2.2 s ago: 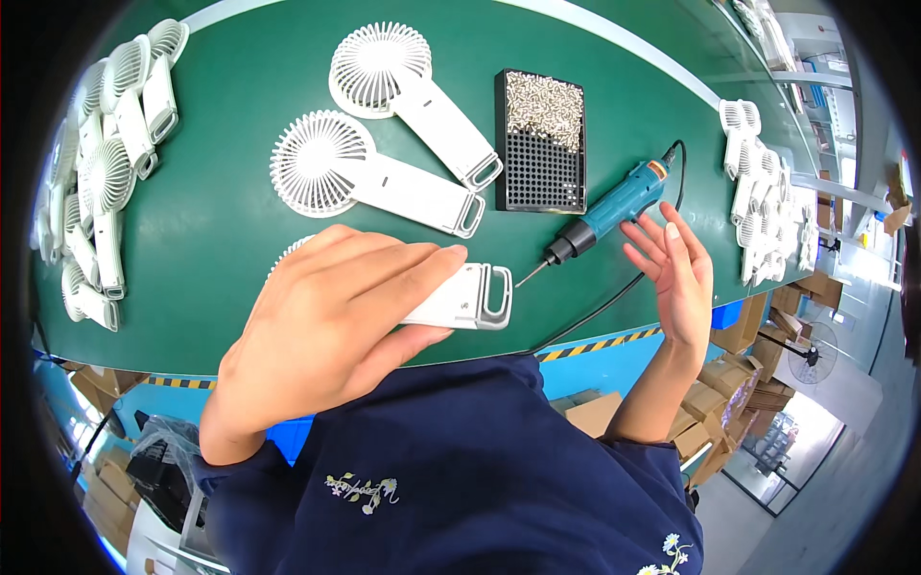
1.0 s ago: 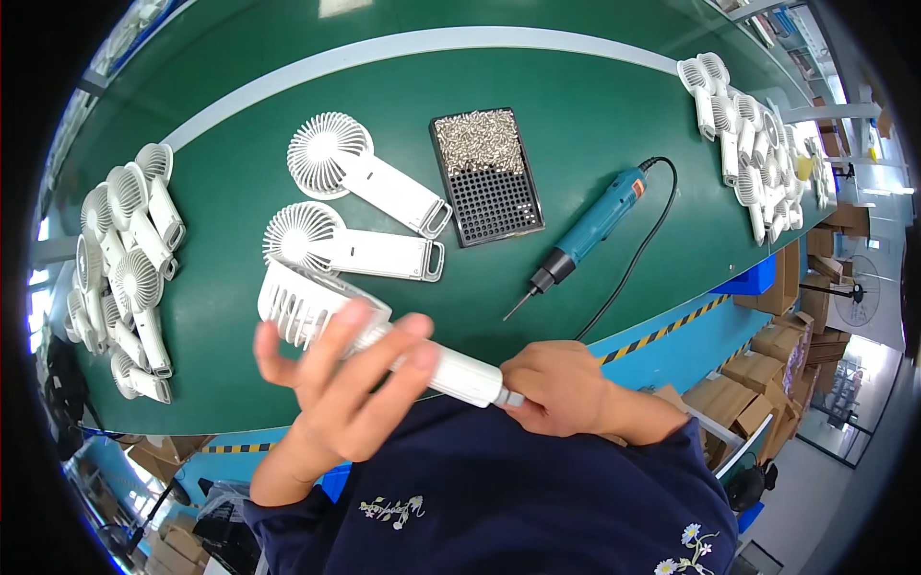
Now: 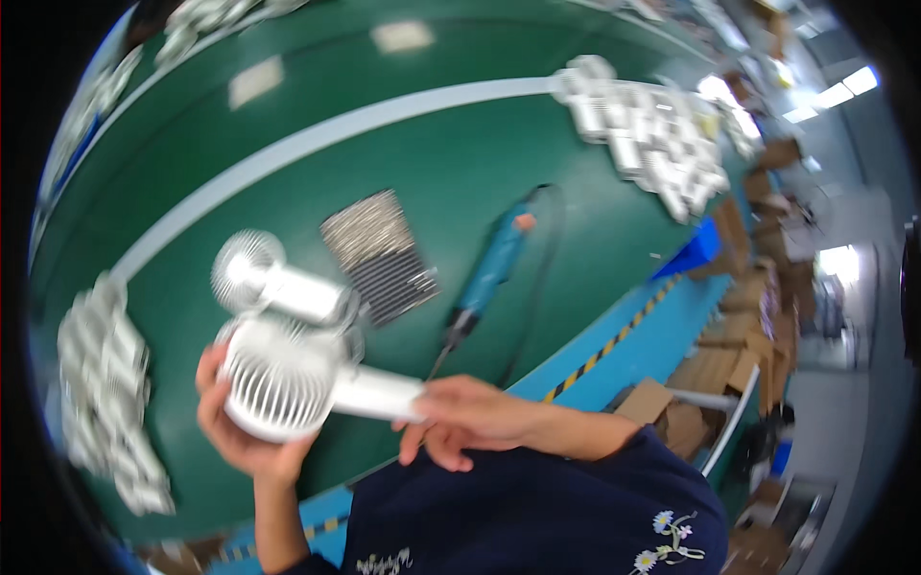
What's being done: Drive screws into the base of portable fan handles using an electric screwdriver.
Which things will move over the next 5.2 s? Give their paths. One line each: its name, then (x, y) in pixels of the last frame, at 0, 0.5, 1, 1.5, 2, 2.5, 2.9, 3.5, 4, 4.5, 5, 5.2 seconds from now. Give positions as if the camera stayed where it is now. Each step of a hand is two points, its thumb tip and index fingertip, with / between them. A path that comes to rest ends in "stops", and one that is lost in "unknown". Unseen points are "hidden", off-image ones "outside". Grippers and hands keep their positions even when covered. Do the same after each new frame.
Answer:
white handheld fan: (334, 385) (393, 359) (634, 212) (618, 177) stops
white handheld fan: (289, 352) (289, 352) (289, 352) (284, 347) (292, 339) (239, 327) (342, 230) (647, 212) (639, 218) (653, 199) (642, 192) hidden
white handheld fan: (281, 285) (281, 285) (281, 285) (281, 285) (285, 275) (276, 260) (414, 166) (671, 218) (661, 222) (665, 209) (662, 191) hidden
left hand: (315, 423)/(218, 368) (333, 372)/(257, 349) (245, 356)/(181, 301) (296, 367)/(270, 319) (315, 345)/(286, 305) (222, 336)/(198, 309) (178, 333)/(180, 317) (179, 329)/(181, 325) (183, 329)/(182, 325) (183, 329)/(180, 323) (186, 327)/(186, 318) (210, 310)/(207, 302)
right hand: (419, 389)/(401, 420) (443, 376)/(432, 390) (648, 247)/(638, 253) (599, 217)/(618, 193) (321, 363)/(283, 304) (306, 350)/(291, 300) (399, 287)/(412, 233) (639, 243)/(653, 234) (626, 247)/(643, 238) (633, 224)/(649, 228) (632, 223)/(661, 220) (641, 267)/(655, 251)

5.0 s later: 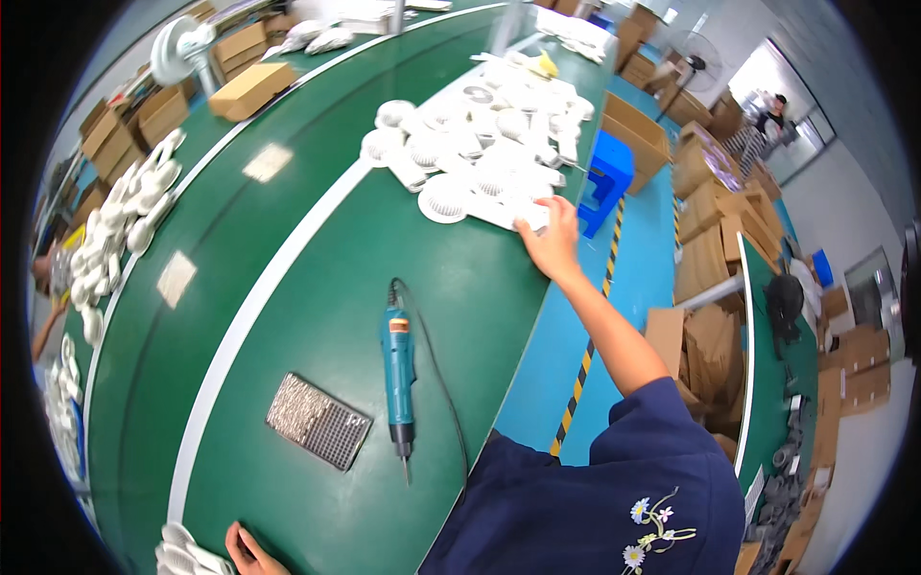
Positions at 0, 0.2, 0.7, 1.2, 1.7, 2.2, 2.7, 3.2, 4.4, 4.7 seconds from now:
white handheld fan: hidden hidden outside outside outside outside (284, 536) (276, 503) (289, 504) (289, 504)
white handheld fan: outside outside outside outside outside outside (302, 538) (309, 499) (324, 467) (324, 467)
teal electric screwdriver: (399, 378) (399, 378) (399, 378) (399, 378) (399, 378) (399, 378) (399, 378) (423, 366) (390, 362) (368, 360)
left hand: (236, 527)/(233, 519) (243, 508)/(238, 504) outside outside outside outside (327, 521)/(273, 536) (363, 503)/(300, 469) (385, 489)/(337, 461) (383, 488)/(335, 461)
right hand: (524, 226)/(549, 203) (532, 286)/(536, 261) (399, 504)/(390, 500) outside (372, 574)/(371, 574) outside (393, 405)/(397, 398) (428, 378)/(437, 378) (465, 349)/(322, 330) (425, 349)/(312, 337)

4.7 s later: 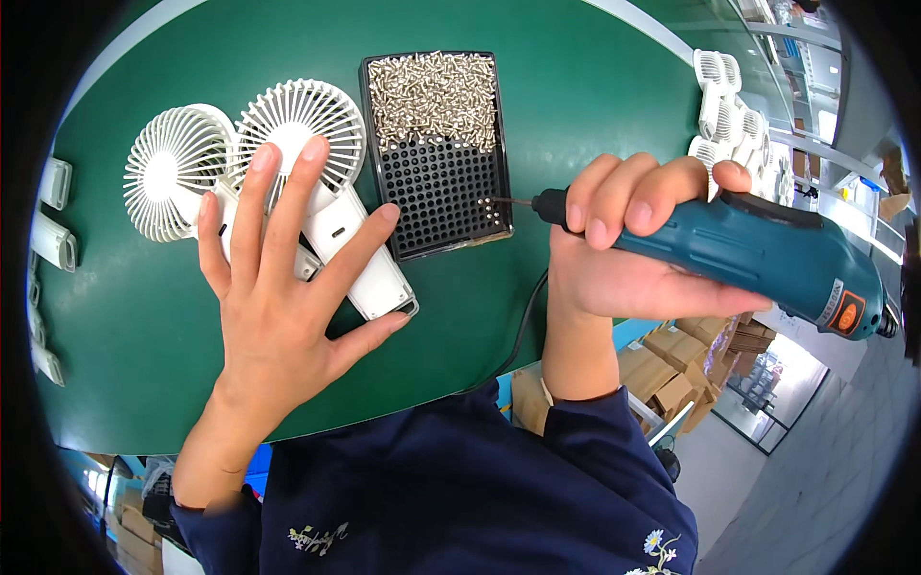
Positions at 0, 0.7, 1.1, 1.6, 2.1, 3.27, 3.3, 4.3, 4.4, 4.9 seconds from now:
white handheld fan: (328, 201) (328, 201) (328, 201) (328, 201) (328, 201) (349, 185) (348, 185) hidden hidden (346, 187)
teal electric screwdriver: (719, 247) (715, 255) (744, 271) (700, 269) (750, 301) (680, 373) (680, 375) (634, 464) (632, 469) (743, 288)
right hand: (767, 325)/(743, 157) (755, 339)/(748, 154) (757, 346)/(723, 178) (705, 327)/(645, 186) (778, 373)/(789, 221) (733, 427)/(720, 293) (728, 435)/(718, 301) (631, 505)/(655, 394) (622, 503)/(642, 404) (768, 363)/(783, 207)

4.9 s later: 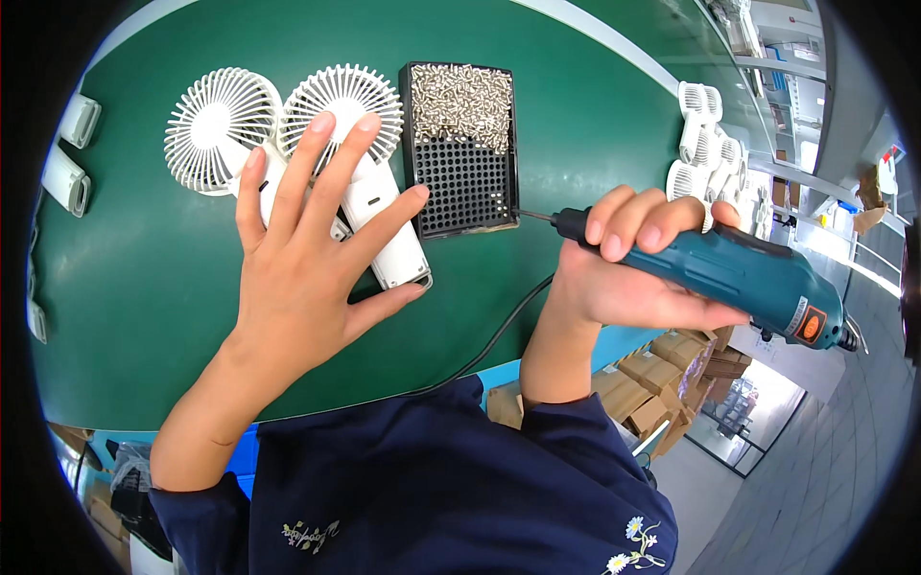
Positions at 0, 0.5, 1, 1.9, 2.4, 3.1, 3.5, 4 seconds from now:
teal electric screwdriver: (708, 269) (694, 255) (692, 266) (620, 412) (598, 415) (702, 259) (698, 250) (712, 308)
right hand: (738, 340)/(738, 197) (726, 321)/(703, 181) (720, 338)/(706, 188) (674, 477)/(644, 353) (639, 477)/(597, 347) (727, 330)/(711, 190) (724, 324)/(698, 179) (753, 377)/(766, 249)

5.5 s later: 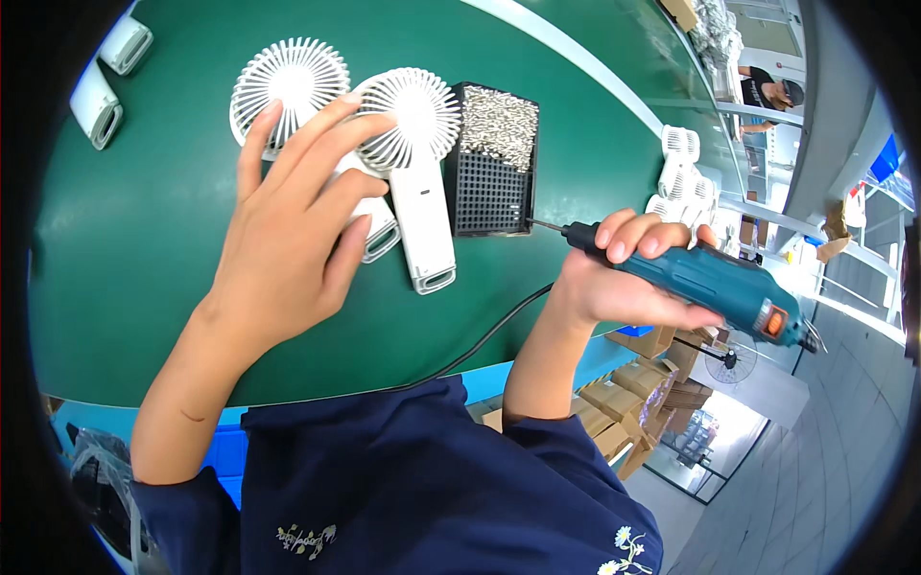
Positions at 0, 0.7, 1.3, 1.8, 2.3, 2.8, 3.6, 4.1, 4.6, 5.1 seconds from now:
teal electric screwdriver: (686, 276) (680, 265) (705, 319) (594, 360) (586, 332) (583, 318) (565, 310) (656, 339) (184, 169) (79, 271)
left hand: (347, 214)/(367, 196) (344, 208)/(358, 193) (356, 201)/(375, 185) (369, 201)/(386, 192) (373, 205)/(388, 186) (370, 210)/(391, 187) (368, 209)/(390, 187) (372, 203)/(394, 183) (182, 231)/(245, 176) (72, 252)/(103, 261)
right hand: (720, 338)/(716, 223) (702, 325)/(683, 204) (741, 378)/(749, 270) (611, 403)/(638, 240) (554, 356)/(579, 222) (531, 344)/(537, 194) (521, 374)/(521, 225) (711, 412)/(703, 209) (297, 438)/(255, 317) (273, 248)/(320, 180)

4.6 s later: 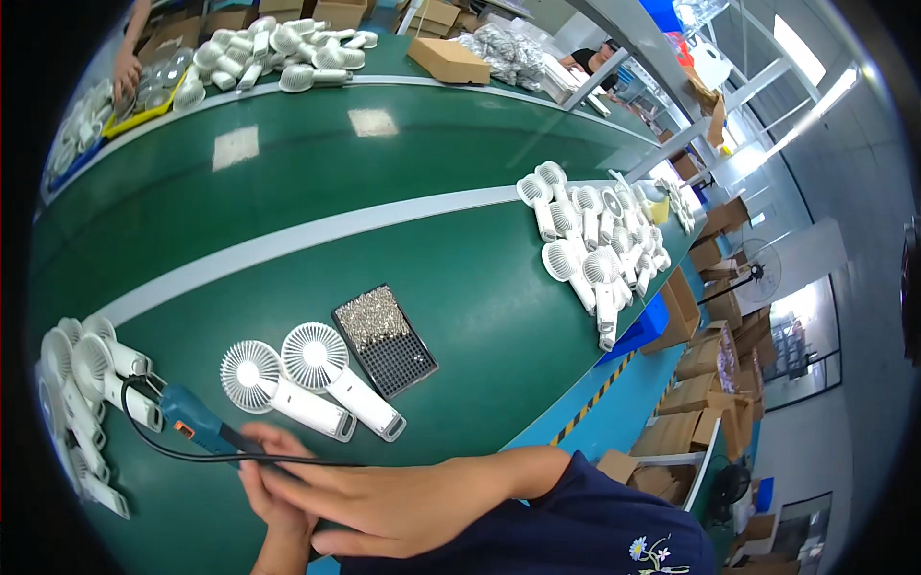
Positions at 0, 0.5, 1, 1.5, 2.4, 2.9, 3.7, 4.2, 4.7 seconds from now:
white handheld fan: (282, 392) (275, 390) (248, 396) (301, 442) (397, 301) (495, 238) (492, 216) (501, 220) (512, 215)
white handheld fan: (341, 379) (341, 379) (341, 379) (335, 379) (444, 261) (525, 232) (526, 225) (546, 227) (545, 226)
teal electric screwdriver: (223, 436) (176, 505) (185, 511) (181, 503) (174, 498) (170, 493) stops
left hand: (237, 464)/(255, 426) (165, 495)/(191, 497) (165, 498)/(192, 504) (166, 492)/(194, 499) (158, 487)/(183, 488) (155, 485)/(185, 491) (159, 483)/(185, 484) stops
right hand: (329, 538)/(285, 486) (294, 458)/(296, 410) (274, 457)/(254, 408) (343, 468)/(334, 431) (410, 358)/(434, 316) (493, 260)/(513, 252) (493, 232)/(521, 225) (516, 233)/(533, 227) (513, 230)/(535, 233)

